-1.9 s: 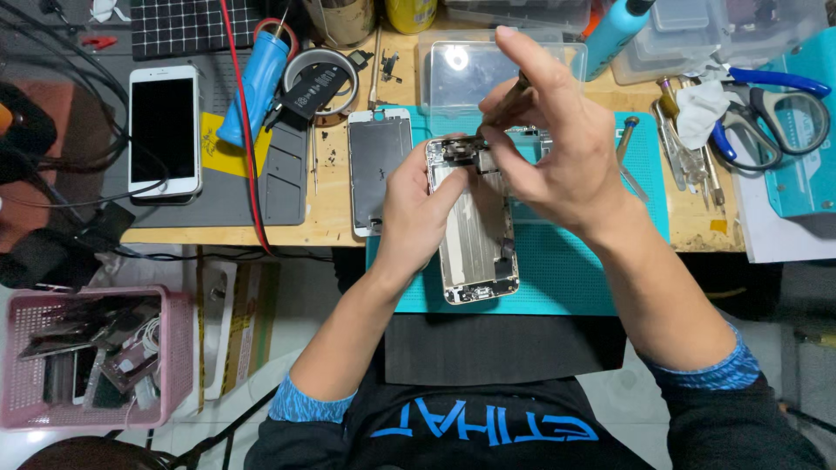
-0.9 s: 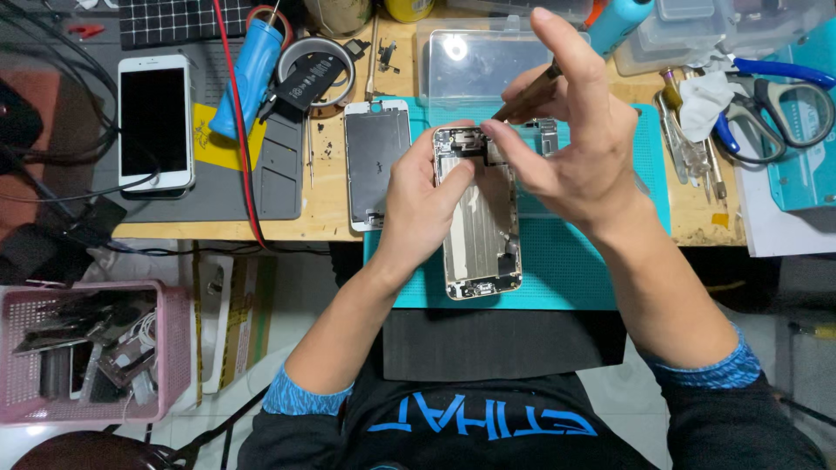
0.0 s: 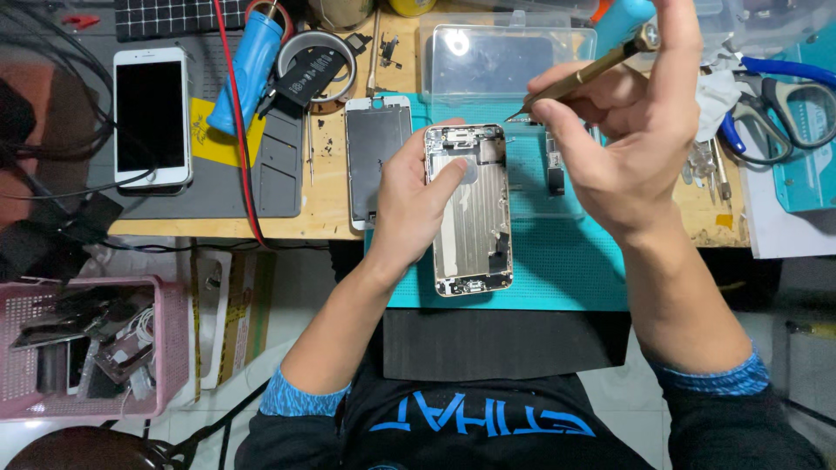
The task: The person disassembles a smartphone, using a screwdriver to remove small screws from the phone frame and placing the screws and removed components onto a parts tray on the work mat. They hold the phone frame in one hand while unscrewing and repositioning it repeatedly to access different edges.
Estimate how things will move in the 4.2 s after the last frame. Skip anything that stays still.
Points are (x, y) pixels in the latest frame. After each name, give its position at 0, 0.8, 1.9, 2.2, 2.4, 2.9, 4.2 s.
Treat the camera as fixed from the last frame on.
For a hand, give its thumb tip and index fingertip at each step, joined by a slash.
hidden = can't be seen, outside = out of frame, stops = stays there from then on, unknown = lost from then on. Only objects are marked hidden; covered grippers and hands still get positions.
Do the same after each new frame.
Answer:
opened smartphone frame: (469, 210) (397, 164) (391, 154) (387, 156) (405, 157) (429, 151) (447, 153)
brass precision screwdriver: (584, 74) (564, 85) (484, 81) (542, 82) (584, 83) (589, 96) (593, 99)
left hand: (463, 161)/(465, 124) (374, 136)/(355, 68) (382, 142)/(396, 128) (380, 147)/(394, 132) (400, 147)/(412, 129) (422, 140)/(415, 111) (406, 143)/(399, 110)
right hand: (554, 105)/(636, 13) (555, 96)/(560, 79) (474, 97)/(478, 85) (534, 79)/(531, 53) (568, 94)/(578, 82) (574, 114)/(590, 98) (585, 109)/(613, 69)

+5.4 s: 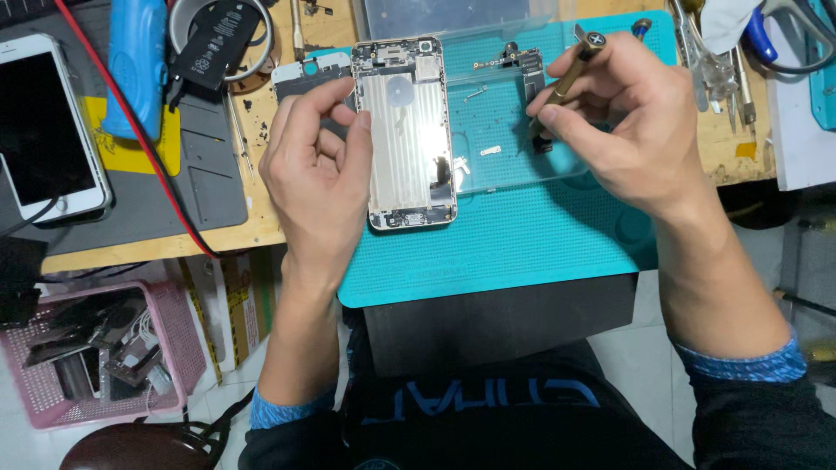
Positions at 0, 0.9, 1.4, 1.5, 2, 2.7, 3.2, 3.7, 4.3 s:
brass precision screwdriver: (566, 82) (571, 100) (564, 112) (563, 114) (567, 122) (557, 129) (542, 131) outside outside
left hand: (362, 120)/(352, 85) (464, 178)/(453, 155) (453, 180)/(447, 170) (453, 180)/(447, 170) (452, 176)/(444, 169) (447, 170)/(439, 170) (443, 168)/(430, 155) (407, 102)/(355, 11) (404, 99)/(359, 18)
right hand: (550, 107)/(560, 82) (550, 116)/(585, 78) (542, 127)/(575, 85) (545, 128)/(576, 87) (542, 140)/(576, 99) (531, 143)/(562, 106) (516, 143)/(547, 107) (438, 17)/outside (415, 10)/outside

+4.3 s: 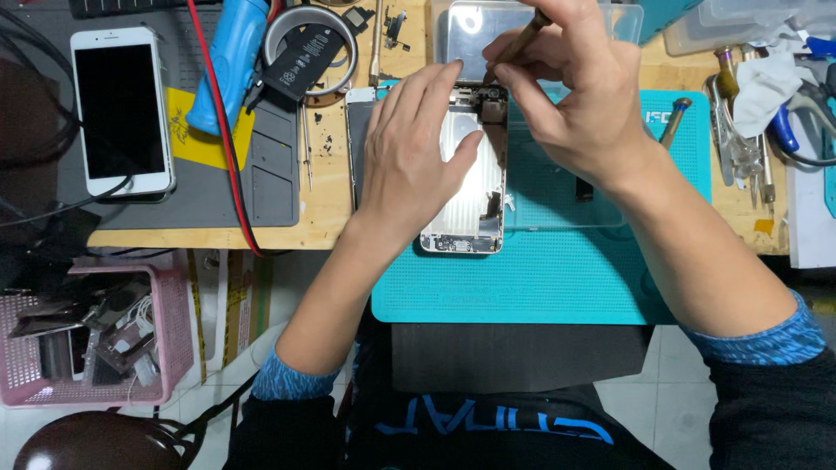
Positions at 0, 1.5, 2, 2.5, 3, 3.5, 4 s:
opened smartphone frame: (465, 168) (467, 171) (465, 178) (466, 184) (467, 189) stops
brass precision screwdriver: (516, 46) (511, 38) (510, 45) (509, 58) (510, 58) (506, 64) (499, 68)
right hand: (509, 64)/outside (498, 60)/outside (505, 62)/outside (498, 70)/(509, 6) (497, 70)/outside (500, 76)/(503, 11) (509, 95)/(498, 22)

